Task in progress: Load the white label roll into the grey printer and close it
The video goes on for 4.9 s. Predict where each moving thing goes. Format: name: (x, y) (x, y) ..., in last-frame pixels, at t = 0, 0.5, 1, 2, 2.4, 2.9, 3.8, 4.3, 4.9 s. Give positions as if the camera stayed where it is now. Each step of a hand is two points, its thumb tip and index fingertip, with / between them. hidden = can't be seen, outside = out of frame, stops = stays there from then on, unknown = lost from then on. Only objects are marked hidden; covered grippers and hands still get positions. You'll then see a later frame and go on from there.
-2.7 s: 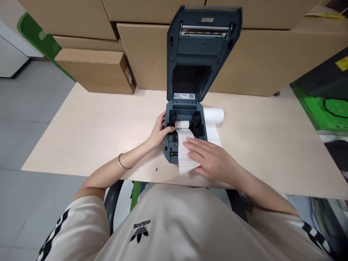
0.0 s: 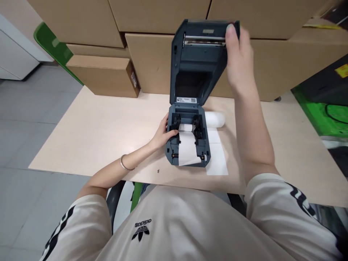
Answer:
grey label printer's hinged lid: (198, 98) (201, 64) stops
small narrow white paper roll: (186, 128) (184, 129) (247, 124) (229, 126) stops
large wide white label roll: (215, 120) (215, 120) (215, 120) (201, 120) (194, 121) (187, 122) stops

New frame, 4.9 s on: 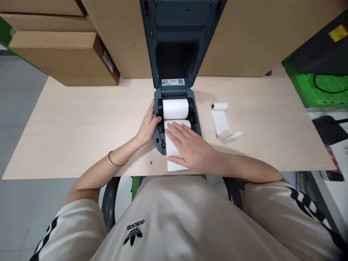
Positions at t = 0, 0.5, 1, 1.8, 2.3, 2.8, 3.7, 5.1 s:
grey label printer's hinged lid: (178, 38) (178, 38) (178, 76) (177, 116) (177, 116) (181, 63) (182, 27) (182, 27)
large wide white label roll: (176, 109) (176, 109) (176, 109) (176, 109) (176, 109) (176, 109) (174, 110) (201, 97)
left hand: (161, 115)/(159, 96) (156, 111)/(161, 95) (151, 107)/(162, 95) (147, 105)/(160, 99) (149, 105)/(161, 98) (160, 111)/(162, 96) (162, 120)/(160, 99) (162, 120)/(161, 98)
right hand: (164, 157)/(161, 131) (168, 153)/(156, 116) unknown

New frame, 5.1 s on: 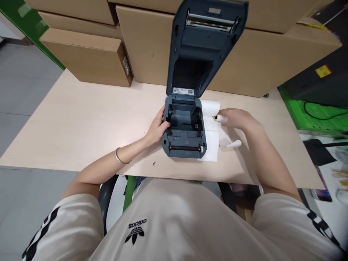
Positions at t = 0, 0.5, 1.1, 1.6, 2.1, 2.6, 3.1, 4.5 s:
grey label printer's hinged lid: (202, 47) (202, 47) (202, 47) (202, 47) (202, 47) (202, 46) (191, 120) (200, 47)
small narrow white paper roll: hidden (251, 110) (186, 118) (183, 116) stops
left hand: (171, 124)/(172, 103) (171, 123)/(172, 103) (171, 123)/(171, 104) (172, 124)/(171, 104) (175, 122)/(171, 104) (165, 108)/(173, 102) (159, 106)/(171, 107) (172, 123)/(169, 104)

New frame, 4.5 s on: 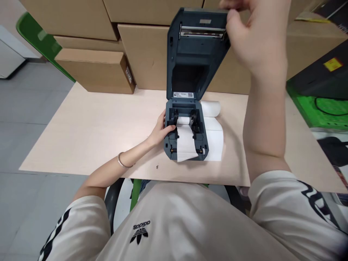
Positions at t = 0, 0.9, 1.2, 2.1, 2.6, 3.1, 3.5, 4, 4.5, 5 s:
grey label printer's hinged lid: (196, 54) (197, 54) (197, 54) (197, 54) (197, 54) (197, 54) (197, 54) (197, 54) (203, 66) (187, 126)
small narrow white paper roll: (184, 120) (190, 119) (238, 104) (228, 120) stops
large wide white label roll: (210, 109) (210, 109) (210, 109) (202, 111) (198, 112) (184, 119) stops
right hand: (231, 21)/(213, 2) (193, 123)/(190, 121) (232, 110)/(240, 103) unknown

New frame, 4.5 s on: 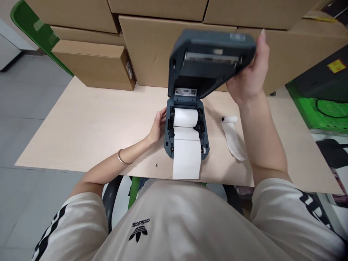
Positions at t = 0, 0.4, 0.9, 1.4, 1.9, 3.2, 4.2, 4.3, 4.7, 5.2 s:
grey label printer's hinged lid: (207, 62) (188, 124) (188, 124) (195, 108) (199, 48) (201, 50) stops
small narrow white paper roll: (229, 120) (229, 120) (229, 120) (229, 120) (229, 120) (229, 120) (216, 115) (191, 111) (180, 115) (184, 120)
large wide white label roll: (186, 117) (186, 117) (186, 117) (186, 117) (186, 117) (214, 110) stops
right hand: (258, 32)/(207, 58) (193, 144)/(183, 116) (192, 156)/(178, 138) (204, 132)/(190, 118) (212, 21)/outside (212, 120)/(208, 105) (214, 125)/(204, 119) (191, 117)/(186, 113) (188, 114)/(179, 111) (192, 145)/(187, 149)

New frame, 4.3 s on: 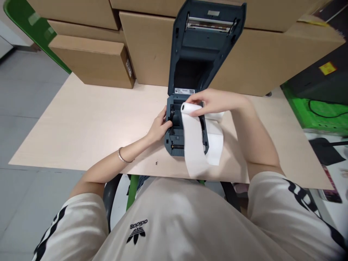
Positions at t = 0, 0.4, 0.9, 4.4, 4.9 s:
small narrow white paper roll: (191, 109) (180, 114) (185, 118) stops
right hand: (191, 115)/(186, 111) (188, 112)/(179, 109) (192, 142)/(187, 147) unknown

